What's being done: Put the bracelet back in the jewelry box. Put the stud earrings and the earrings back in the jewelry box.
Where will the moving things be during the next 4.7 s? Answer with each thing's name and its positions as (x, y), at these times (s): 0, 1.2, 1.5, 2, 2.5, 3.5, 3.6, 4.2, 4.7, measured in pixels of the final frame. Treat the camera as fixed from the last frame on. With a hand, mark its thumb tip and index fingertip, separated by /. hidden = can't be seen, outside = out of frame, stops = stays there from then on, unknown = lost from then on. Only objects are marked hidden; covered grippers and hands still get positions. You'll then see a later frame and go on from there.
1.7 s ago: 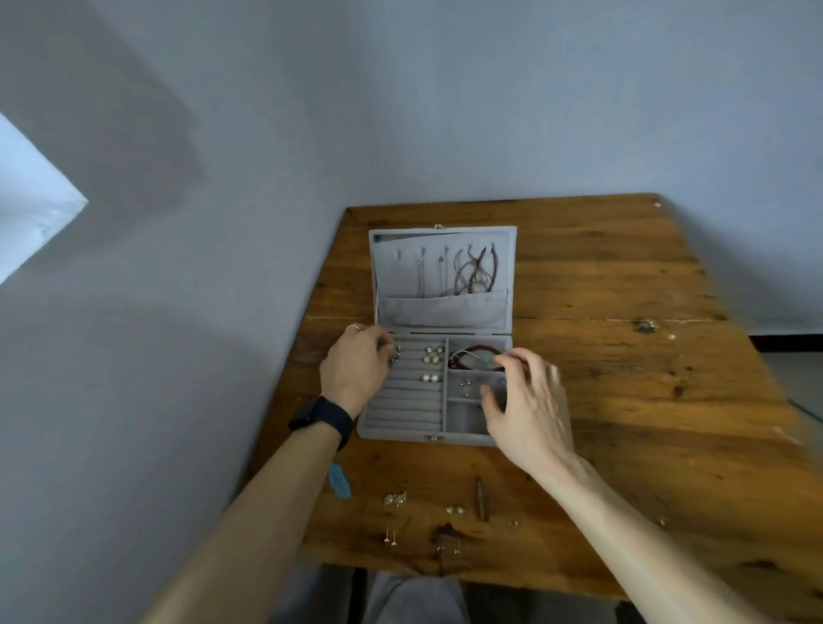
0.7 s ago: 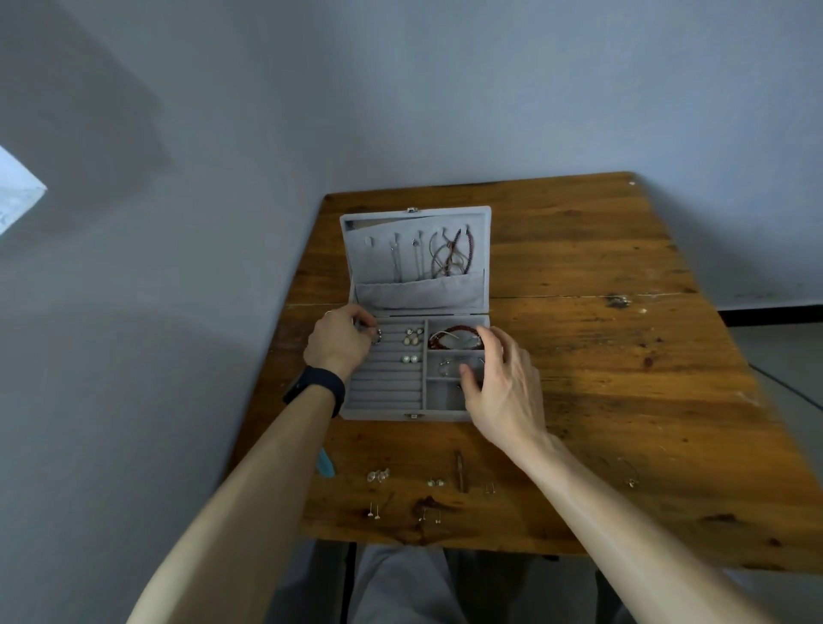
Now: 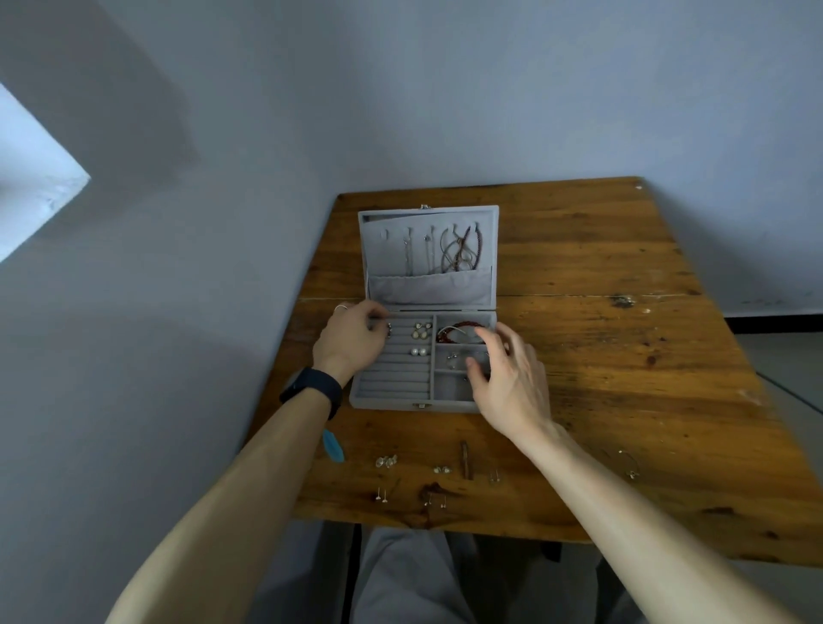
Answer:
blue feather earring: (333, 446) (333, 446) (315, 416) (363, 367) (430, 361) (445, 381) (436, 364) (401, 308) (387, 272)
blue feather earring: hidden (309, 451) (312, 446) (302, 402) (413, 373) (439, 376) (430, 359) (389, 317) (362, 273)
left hand: (384, 320)/(387, 312) (296, 399)/(288, 385) (304, 393)/(305, 394) (295, 354)/(289, 352) (387, 319)/(418, 310) (440, 319)/(439, 321) (426, 307)/(429, 307) (382, 273)/(384, 262) (381, 243)/(368, 237)
right hand: (469, 362)/(480, 329) (323, 390)/(325, 388) (328, 399)/(325, 386) (376, 336)/(378, 340) (454, 306)/(449, 310) (443, 313)/(438, 299) (432, 315)/(428, 298) (400, 260)/(396, 264) (390, 232)/(388, 242)

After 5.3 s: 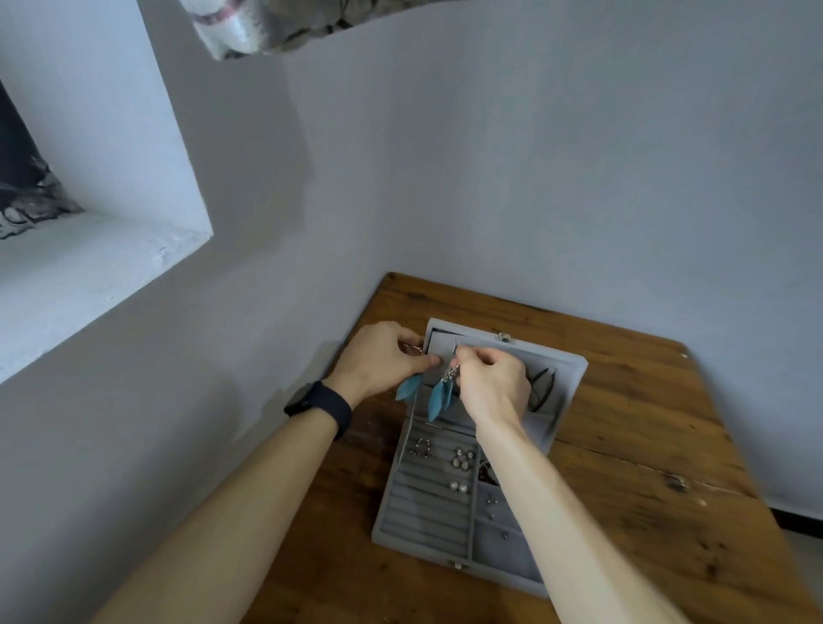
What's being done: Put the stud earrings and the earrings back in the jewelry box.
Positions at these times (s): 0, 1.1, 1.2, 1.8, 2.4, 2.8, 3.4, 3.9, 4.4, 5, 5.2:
blue feather earring: (442, 391) (439, 407) (430, 407) (440, 393) (431, 408) (437, 385) (442, 384) (434, 386) stops
blue feather earring: (409, 383) (405, 390) (404, 389) (405, 390) (405, 392) (404, 391) (405, 391) (405, 392) (382, 367) (492, 444) (522, 450)
left hand: (442, 357)/(423, 340) (434, 359)/(415, 338) (432, 360)/(413, 339) (432, 360)/(413, 339) (431, 360)/(412, 338) (430, 359)/(411, 338) (430, 359)/(413, 338) (431, 357)/(411, 336) (384, 338)/(403, 327) (487, 370)/(483, 373) (477, 357)/(473, 348)
right hand: (465, 345)/(455, 360) (442, 370)/(443, 373) (438, 390)/(444, 388) (457, 380)/(461, 377) (444, 392)/(446, 400) (431, 394)/(440, 402) (451, 389)/(448, 382) (431, 424)/(437, 395) (457, 412)/(452, 391) (493, 387)/(481, 386) (503, 378)/(493, 384)

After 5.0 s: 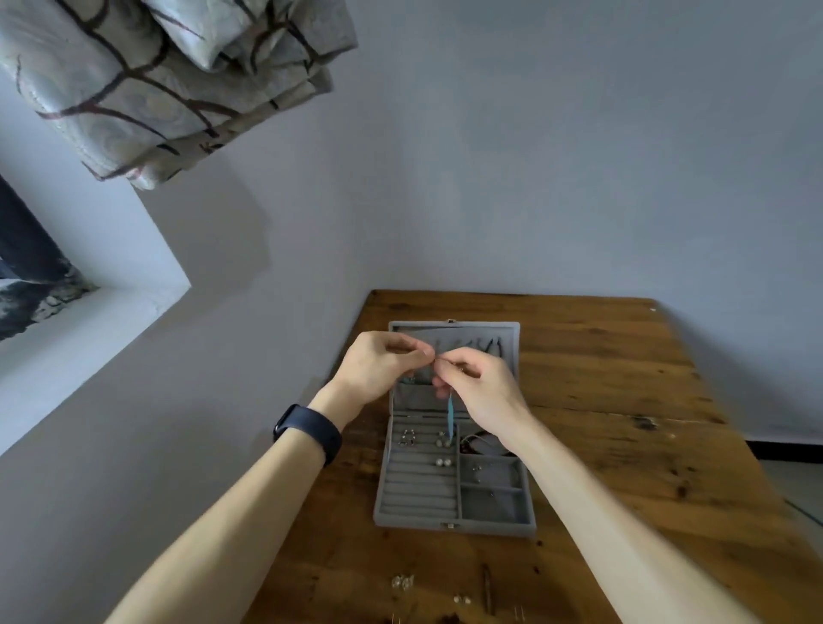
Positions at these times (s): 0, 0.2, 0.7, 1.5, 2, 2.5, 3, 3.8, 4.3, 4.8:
blue feather earring: (450, 410) (478, 411) (443, 353) (428, 361) (438, 383) (417, 372) (416, 373) (419, 366) stops
left hand: (433, 350)/(431, 354) (426, 341)/(423, 336) (407, 348)/(397, 329) (404, 354)/(396, 330) (406, 354)/(398, 333) (407, 354)/(396, 333) (407, 352)/(396, 332) (397, 388)/(386, 370) (399, 581)/(405, 549) (396, 575)/(403, 565)
right hand: (440, 362)/(432, 364) (451, 354)/(443, 361) (427, 344)/(426, 348) (409, 350)/(414, 354) (436, 372)/(437, 362) (433, 395)/(428, 385) (431, 404)/(428, 386) (469, 461)/(460, 443) (423, 588)/(419, 560) (404, 580)/(405, 563)

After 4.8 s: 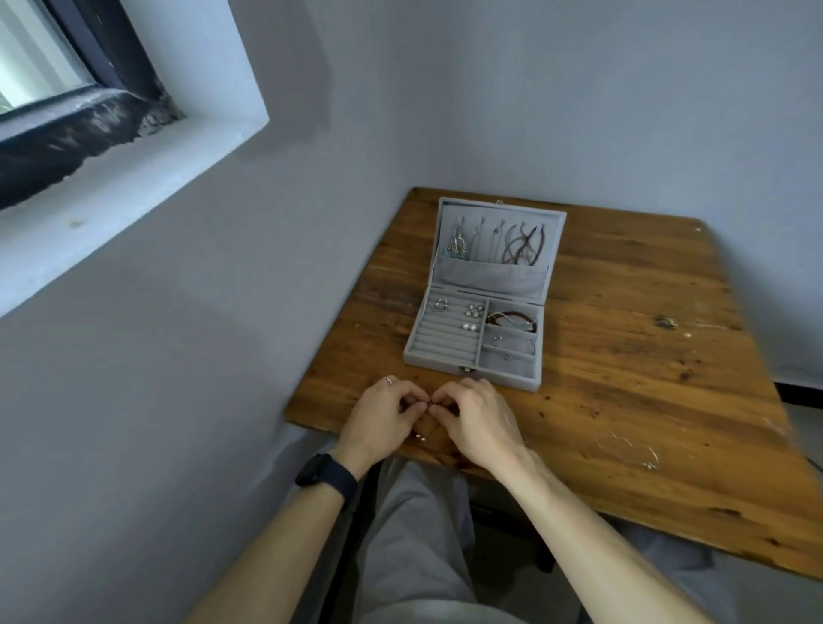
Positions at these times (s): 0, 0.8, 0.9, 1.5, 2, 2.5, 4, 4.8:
pearl cluster earring: (422, 407) (426, 316) stops
pearl cluster earring: (431, 408) (450, 317) (445, 314) (433, 319) stops
small pearl stud: (472, 425) (472, 425) (472, 425) (472, 425) (472, 425) (472, 425) (436, 322) (437, 310)
small pearl stud: (481, 427) (481, 427) (481, 427) (481, 427) (481, 427) (481, 427) (480, 350) (451, 323)
left hand: (424, 402)/(430, 396) (428, 314)/(429, 311) (427, 313)/(429, 310) (431, 312)/(431, 316) (430, 312)/(432, 309) (424, 308)/(431, 302) (437, 325)/(438, 319) (439, 307)/(439, 301)
right hand: (431, 404)/(432, 395) (451, 318)/(450, 309) (444, 316)/(441, 308) (433, 318)/(430, 320) (434, 318)/(436, 316) (444, 311)/(447, 308) (484, 351)/(481, 347) (452, 318)/(450, 316)

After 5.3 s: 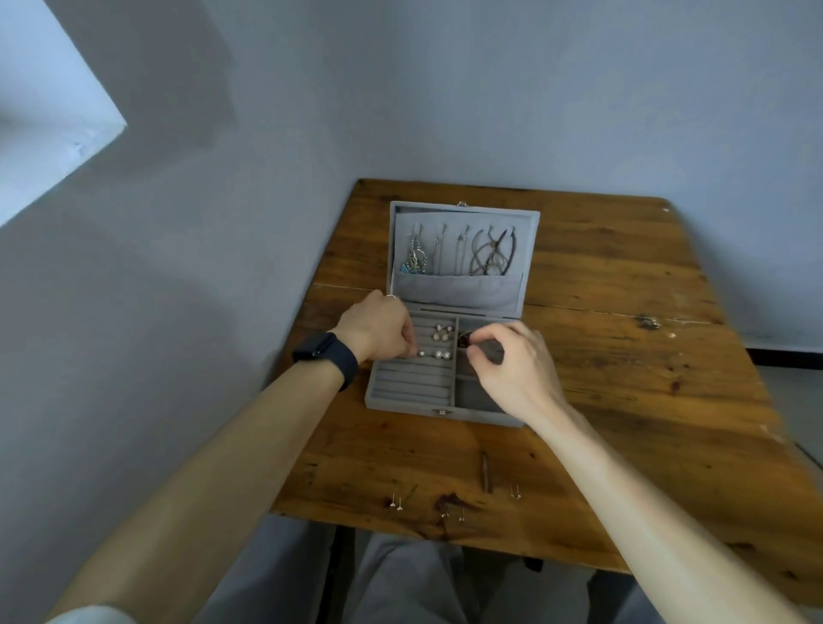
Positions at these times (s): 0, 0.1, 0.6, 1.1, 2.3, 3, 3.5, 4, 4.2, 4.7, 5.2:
tiny silver stud: (444, 515) (444, 515) (444, 515) (444, 515) (382, 385) (383, 370) (383, 371) (383, 379) stops
tiny silver stud: (462, 518) (462, 518) (462, 518) (462, 518) (439, 402) (392, 371) (394, 371) (392, 380) stops
long-post stud earring: (392, 502) (392, 502) (392, 502) (392, 502) (392, 502) (392, 502) (392, 502) (392, 502) (395, 503) (386, 438) (426, 386)
long-post stud earring: (400, 507) (400, 507) (400, 507) (400, 507) (400, 507) (400, 507) (400, 507) (400, 507) (403, 505) (418, 471) (447, 390)
left hand: (417, 351)/(413, 351) (416, 354)/(411, 353) (420, 353)/(415, 347) (429, 407)/(432, 389) (381, 381)/(378, 379) (378, 374)/(383, 353) (382, 376)/(386, 348) (380, 495)/(383, 473) (393, 501)/(395, 483) (382, 439)/(388, 434) (427, 379)/(428, 380)
right hand: (472, 347)/(471, 337) (487, 363)/(487, 352) (501, 402)/(503, 385) (506, 468)/(509, 441) (446, 407)/(443, 400) (402, 377)/(395, 365) (397, 372)/(392, 362) (404, 515)/(406, 490) (407, 515)/(405, 498) (425, 477)/(420, 466) (449, 387)/(448, 382)

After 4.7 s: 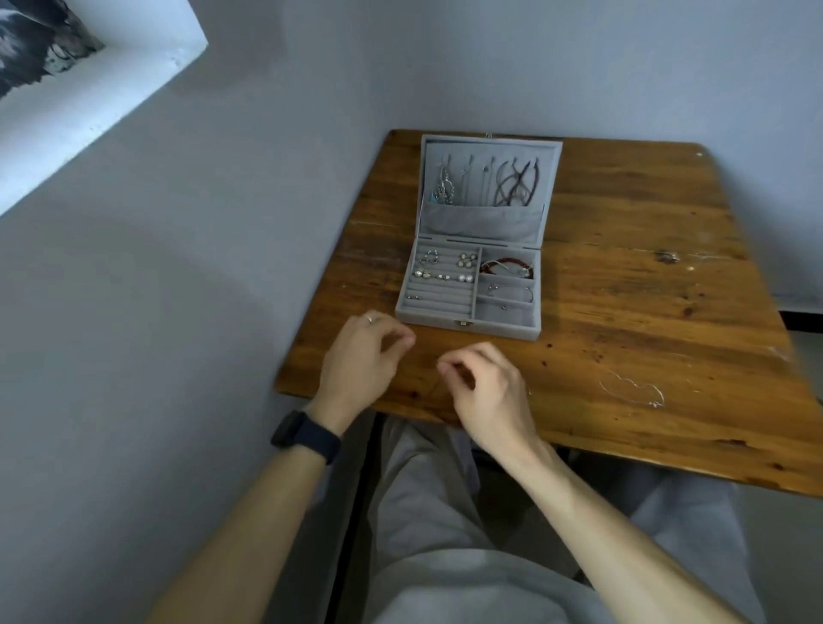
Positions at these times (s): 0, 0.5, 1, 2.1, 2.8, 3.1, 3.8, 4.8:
long-post stud earring: (413, 338) (449, 303) (458, 300) stops
long-post stud earring: (440, 365) (468, 307) stops
thin silver earring: (523, 392) (523, 392) (523, 392) (523, 392) (523, 392) (525, 393) (597, 339) (725, 270)
thin silver earring: (529, 393) (529, 393) (529, 393) (529, 393) (529, 393) (531, 394) (647, 368) (730, 273)
left hand: (410, 337)/(414, 334) (450, 295)/(451, 298) (459, 294)/(461, 297) (463, 299)/(451, 272) (516, 393)/(518, 376) (520, 397)/(518, 383) (596, 339)/(591, 337) (720, 267)/(712, 267)
right hand: (446, 368)/(442, 361) (470, 303)/(469, 301) (470, 300)/(469, 295) (467, 301)/(475, 289) (535, 405)/(539, 388) (536, 401)/(538, 390) (651, 379)/(650, 369) (734, 279)/(735, 275)

